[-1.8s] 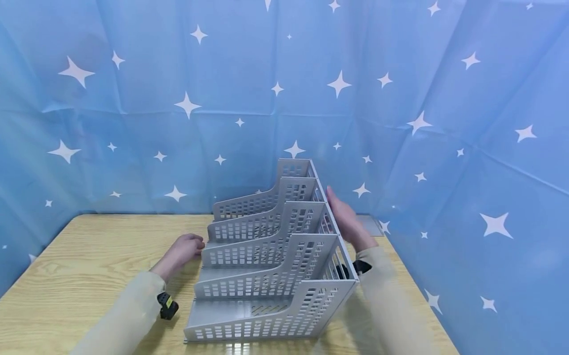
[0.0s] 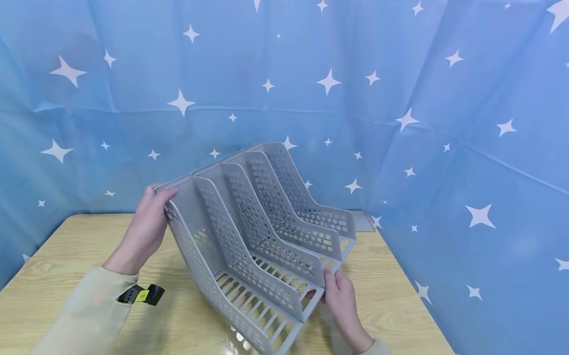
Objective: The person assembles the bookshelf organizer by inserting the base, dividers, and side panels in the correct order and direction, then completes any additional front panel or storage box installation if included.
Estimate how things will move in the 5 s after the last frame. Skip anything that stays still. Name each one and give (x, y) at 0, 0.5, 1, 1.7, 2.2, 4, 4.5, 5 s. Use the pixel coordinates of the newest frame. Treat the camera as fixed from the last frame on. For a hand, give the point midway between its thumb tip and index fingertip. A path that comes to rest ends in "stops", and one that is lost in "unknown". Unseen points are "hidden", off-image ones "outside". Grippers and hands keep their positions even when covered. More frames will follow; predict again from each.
gray perforated file organizer: (253, 247) (243, 241) (234, 236) (230, 236) (235, 238) (237, 239) stops
left hand: (181, 184) (179, 173) (173, 169) (169, 153) (178, 156) (179, 159) (182, 155) (194, 150)
right hand: (331, 267) (300, 295) unknown

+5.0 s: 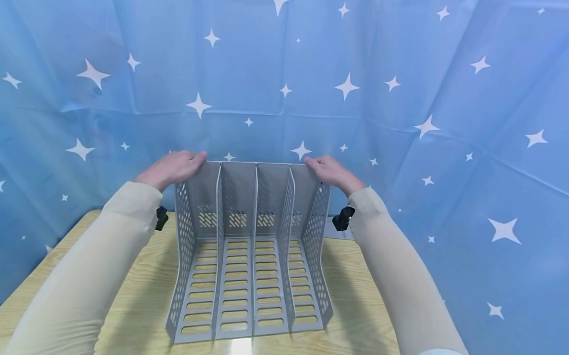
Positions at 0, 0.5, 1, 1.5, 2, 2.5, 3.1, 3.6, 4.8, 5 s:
left hand: (211, 152) (206, 155) (206, 165) (219, 162) (217, 165) (240, 162) (252, 178) (251, 176) (262, 174) (261, 175)
right hand: (319, 166) (314, 163) (306, 161) (306, 164) (308, 166) (301, 170) (293, 176) (291, 181) stops

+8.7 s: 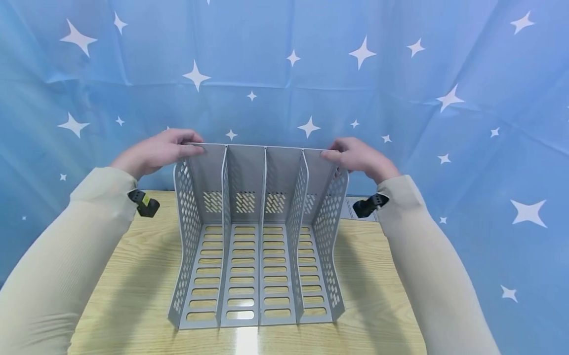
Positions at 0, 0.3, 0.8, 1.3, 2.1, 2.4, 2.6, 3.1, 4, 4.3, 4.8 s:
gray perforated file organizer: (260, 232) (260, 233) (243, 238) (218, 235) (215, 239) (217, 236) (217, 236) (216, 236) (223, 239) (222, 237) (226, 241)
long gray front panel: (353, 212) (353, 212) (353, 212) (353, 212) (355, 211) (352, 214) (349, 223) (328, 252) (320, 259) (321, 258) (335, 242)
left hand: (212, 149) (198, 148) (164, 153) (125, 170) (132, 210) (142, 207) (142, 207) (145, 210) (189, 149) (203, 148) (204, 152)
right hand: (330, 157) (341, 201) (323, 218) (328, 217) (346, 226) (345, 229) (348, 240) (344, 260) (332, 247) (325, 244) (336, 218)

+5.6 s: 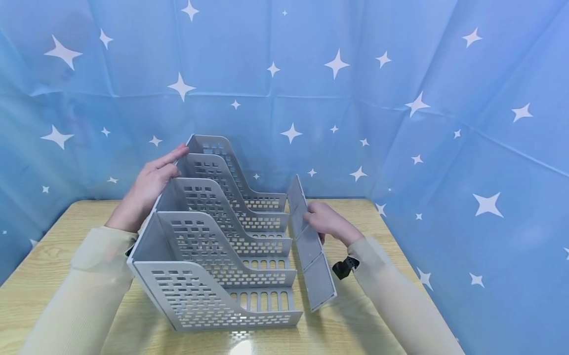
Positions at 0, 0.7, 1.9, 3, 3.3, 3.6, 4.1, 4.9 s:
long gray front panel: (308, 237) (300, 235) (295, 238) (294, 247) (294, 247) (293, 247) (297, 244) hidden
left hand: (188, 158) (190, 157) (189, 157) (189, 157) (189, 158) (190, 158) (200, 153) unknown
right hand: (311, 217) (305, 218) (298, 224) (288, 230) (288, 228) (287, 229) (297, 221) unknown

